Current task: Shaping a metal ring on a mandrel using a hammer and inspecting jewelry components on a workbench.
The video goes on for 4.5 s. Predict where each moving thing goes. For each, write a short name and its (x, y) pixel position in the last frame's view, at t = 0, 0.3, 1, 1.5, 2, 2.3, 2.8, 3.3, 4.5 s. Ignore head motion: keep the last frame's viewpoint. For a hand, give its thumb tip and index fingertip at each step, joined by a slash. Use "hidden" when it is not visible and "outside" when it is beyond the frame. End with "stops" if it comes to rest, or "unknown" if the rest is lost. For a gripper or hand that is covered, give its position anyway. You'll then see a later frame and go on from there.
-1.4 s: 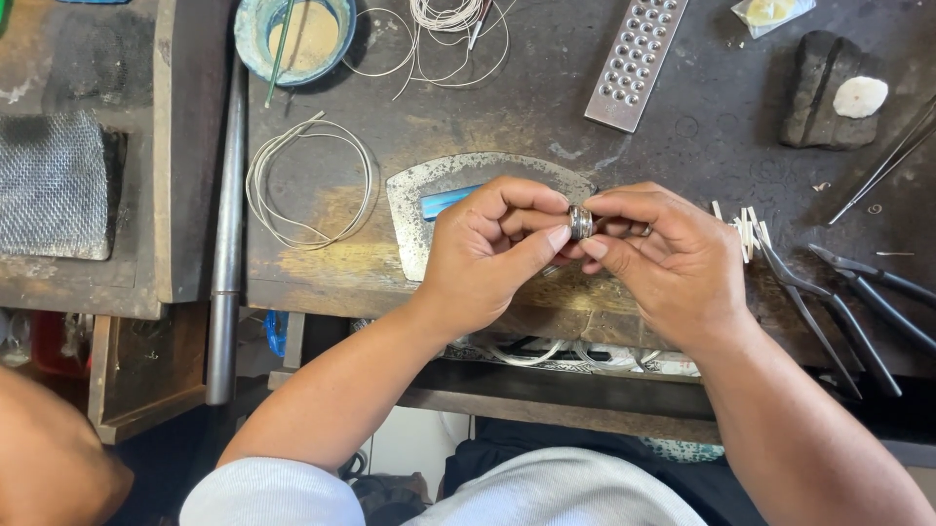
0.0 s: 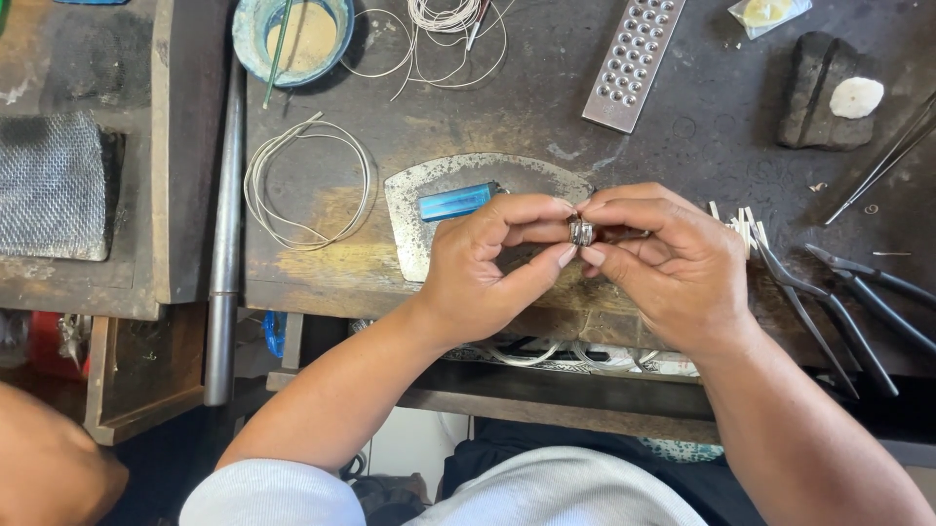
thin dark metal ring: (575, 232) (575, 233) (577, 229) (578, 228) (577, 229) (559, 210) stops
wide shiny silver ring: (586, 232) (586, 233) (589, 231) (588, 229) (587, 228) (599, 215) (616, 195) stops
left hand: (565, 253)/(559, 210) (564, 252)/(559, 211) (564, 252)/(559, 214) (566, 250)/(561, 214) (563, 250)/(561, 214) (553, 231)/(549, 200) (536, 202)/(546, 186) (558, 234)/(568, 191) (541, 217)/(559, 183)
right hand: (587, 249)/(590, 217) (585, 249)/(588, 217) (587, 250)/(590, 215) (586, 251)/(592, 215) (584, 249)/(589, 214) (606, 237)/(598, 200) (638, 199)/(602, 182) (627, 202)/(618, 176) (615, 211)/(609, 179)

